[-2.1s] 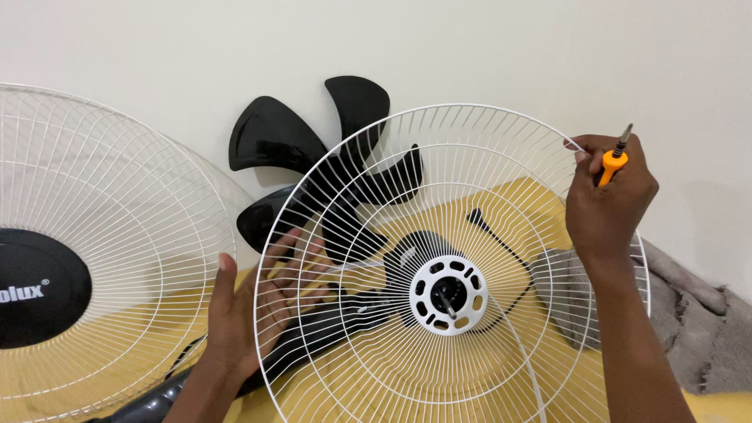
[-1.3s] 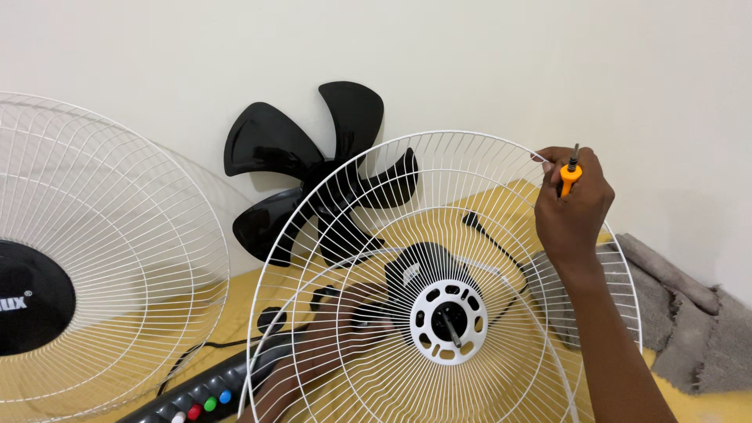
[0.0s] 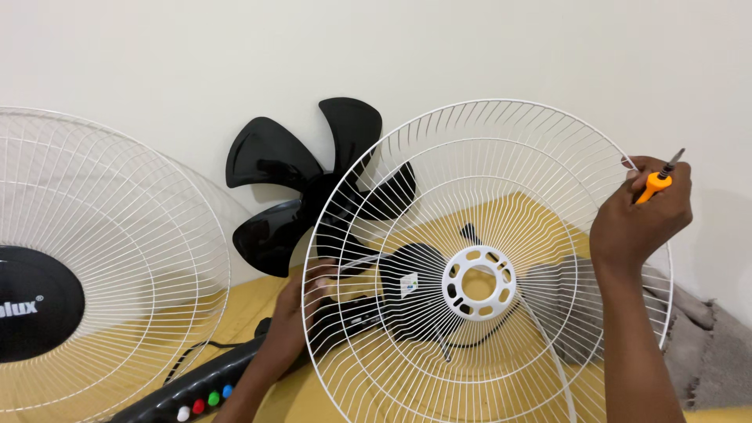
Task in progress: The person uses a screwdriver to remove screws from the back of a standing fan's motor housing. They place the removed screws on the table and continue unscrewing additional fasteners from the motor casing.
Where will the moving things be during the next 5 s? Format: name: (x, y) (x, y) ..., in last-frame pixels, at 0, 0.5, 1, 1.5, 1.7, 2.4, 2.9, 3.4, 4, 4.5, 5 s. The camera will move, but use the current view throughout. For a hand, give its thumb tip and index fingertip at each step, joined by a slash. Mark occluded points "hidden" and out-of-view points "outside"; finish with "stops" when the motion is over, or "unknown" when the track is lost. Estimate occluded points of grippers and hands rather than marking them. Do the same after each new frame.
white wire rear fan grille: (478, 283) (477, 271) (486, 150) (503, 99) (490, 118) (464, 134) (457, 135) stops
orange and black screwdriver: (658, 181) (689, 181) (710, 183) (564, 201) (543, 212) (510, 230) (471, 220) (455, 246) (438, 242) (436, 249) (440, 242)
left hand: (325, 281)/(334, 262) (321, 313)/(337, 277) (323, 121)/(341, 121) (389, 96)/(388, 84) (399, 101)/(393, 89) (373, 130)/(369, 112) (404, 199)/(399, 165) (392, 343)/(363, 274) (385, 332)/(367, 269) (392, 330)/(377, 260) (401, 332)/(374, 259)
right hand: (648, 185)/(637, 184) (648, 183)/(659, 189) (659, 192)/(682, 176) (533, 208)/(548, 212) (518, 212)/(529, 218) (492, 235)/(498, 230) (461, 237)/(455, 226) (444, 255)/(445, 263) (438, 257)/(437, 230) (427, 267)/(432, 246) (425, 268)/(434, 248)

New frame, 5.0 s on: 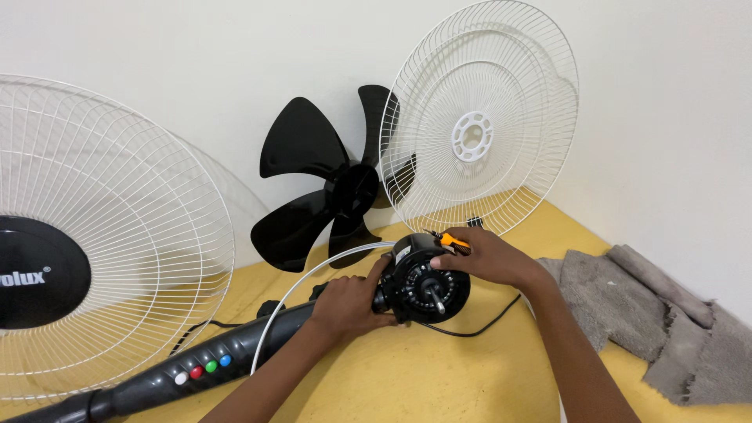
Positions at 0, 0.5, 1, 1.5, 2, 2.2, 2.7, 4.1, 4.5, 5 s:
orange and black screwdriver: (451, 241) (455, 225) (458, 231) (455, 231) (450, 231) (449, 233) (431, 240) (432, 235) (435, 228) (433, 229)
black fan motor on its stand: (427, 278) (424, 269) (429, 276) (429, 271) (428, 271) (428, 271) (425, 269) (427, 261) stops
right hand: (435, 265)/(443, 248) (463, 236)/(459, 218) (454, 239)/(455, 232) (445, 232)/(449, 230) (440, 237)/(442, 232) (438, 238)/(440, 232) (424, 254)/(418, 229) (437, 242)/(425, 216) (438, 234)/(429, 217) (426, 237)/(428, 226)

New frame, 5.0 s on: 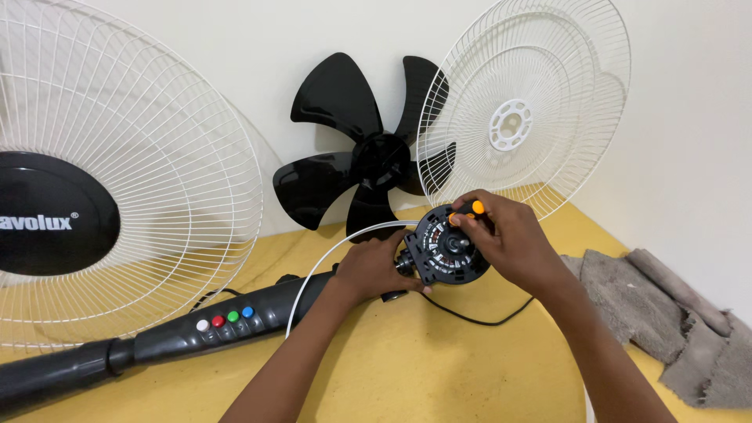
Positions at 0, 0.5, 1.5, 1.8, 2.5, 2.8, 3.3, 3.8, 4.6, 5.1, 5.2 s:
orange and black screwdriver: (465, 214) (465, 217) (472, 218) (471, 217) (464, 225) (463, 224) (454, 227) (466, 222) (486, 216) (471, 219) (474, 218)
right hand: (458, 220)/(459, 210) (454, 228)/(454, 223) (456, 225)/(458, 227) (458, 222)/(464, 225) (474, 197)/(479, 237) (468, 202)/(486, 242) (453, 213)/(485, 239) (451, 204)/(469, 207) (460, 224)/(472, 228) (457, 227)/(463, 217) (461, 226)/(466, 219)

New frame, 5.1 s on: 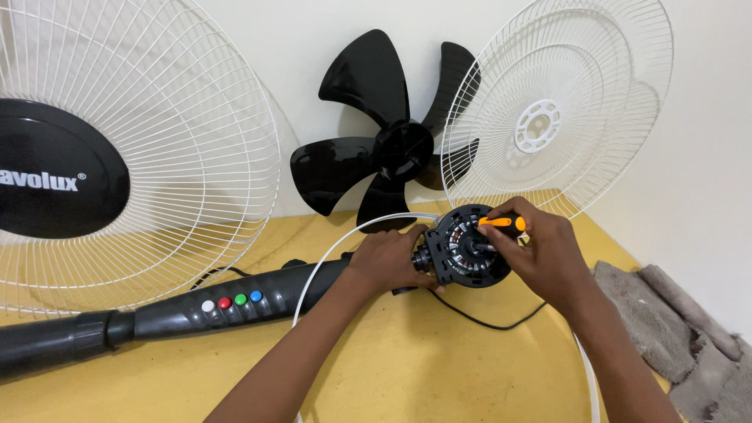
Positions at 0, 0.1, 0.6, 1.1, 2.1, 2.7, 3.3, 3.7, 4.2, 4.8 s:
orange and black screwdriver: (501, 222) (502, 222) (502, 226) (516, 270) (498, 215) (485, 185) (477, 173) (473, 169) (477, 170) (467, 167)
black fan motor on its stand: (471, 246) (472, 246) (472, 247) (462, 259) (468, 251) (469, 236) stops
left hand: (442, 296)/(422, 229) (441, 296)/(422, 231) (443, 295)/(424, 228) (429, 307)/(451, 234) (439, 290)/(444, 217) (458, 250)/(437, 196) (472, 204)/(474, 193) (470, 200)/(475, 194) (464, 189)/(465, 187) (464, 189)/(465, 181)
right hand: (485, 229)/(491, 219) (488, 229)/(493, 222) (487, 237)/(488, 226) (504, 269)/(493, 247) (473, 217)/(490, 219) (466, 197)/(474, 200) (459, 189)/(469, 193) (456, 183)/(476, 179) (461, 182)/(470, 187) (452, 176)/(470, 174)

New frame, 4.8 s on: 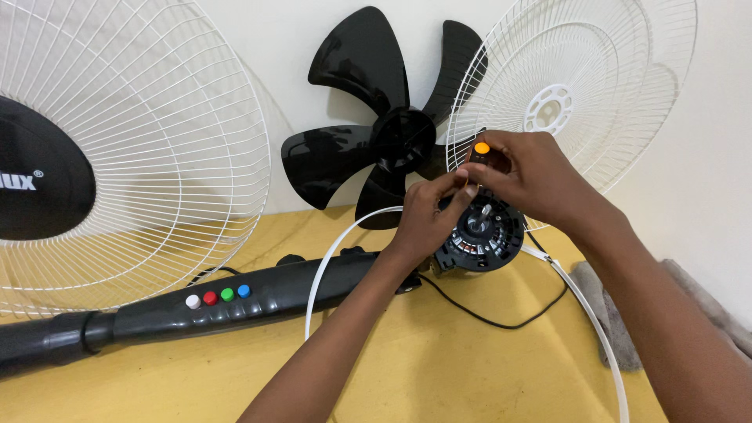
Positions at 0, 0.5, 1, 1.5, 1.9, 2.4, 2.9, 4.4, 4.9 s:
orange and black screwdriver: (477, 162) (472, 164) (472, 167) (480, 169) (479, 168) (470, 173) (478, 180) (465, 174) (467, 177)
left hand: (473, 187)/(474, 178) (464, 186)/(468, 165) (469, 190)/(467, 173) (468, 186)/(469, 182) (474, 194)/(467, 188) (470, 193)/(471, 187) (470, 192)/(473, 183) (465, 193)/(464, 192) (461, 194)/(461, 179)
right hand: (462, 172)/(480, 170) (458, 175)/(466, 170) (466, 183)/(463, 173) (474, 179)/(467, 159) (472, 182)/(462, 130) (473, 178)/(451, 131) (482, 177)/(461, 141) (477, 171)/(466, 146) (469, 180)/(451, 152)

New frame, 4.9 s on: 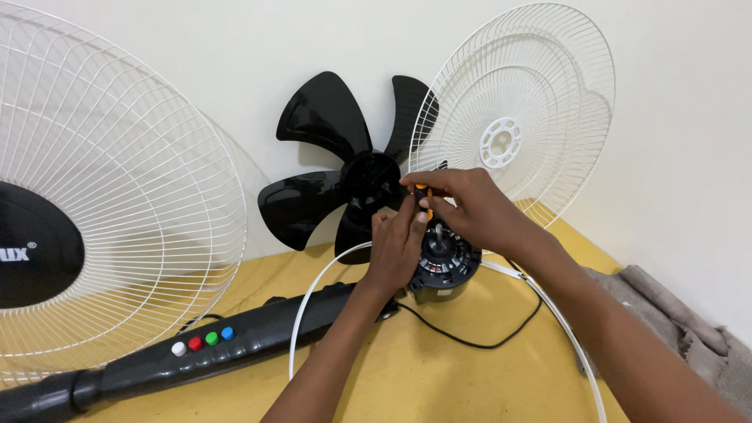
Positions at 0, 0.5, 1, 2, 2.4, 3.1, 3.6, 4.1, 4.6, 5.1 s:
left hand: (424, 215)/(424, 201) (433, 219)/(428, 208) (440, 219)/(424, 210) (425, 211)/(427, 204) (435, 217)/(423, 207) (431, 217)/(426, 201) (436, 216)/(429, 203) (436, 218)/(426, 203) (430, 218)/(425, 207) (428, 213)/(422, 207)
right hand: (425, 203)/(406, 180) (427, 201)/(406, 170) (426, 198)/(414, 179) (424, 196)/(415, 175) (420, 202)/(408, 177) (431, 201)/(414, 173) (427, 201)/(421, 176) (425, 204)/(420, 186) (420, 201)/(406, 171) (422, 196)/(423, 182)

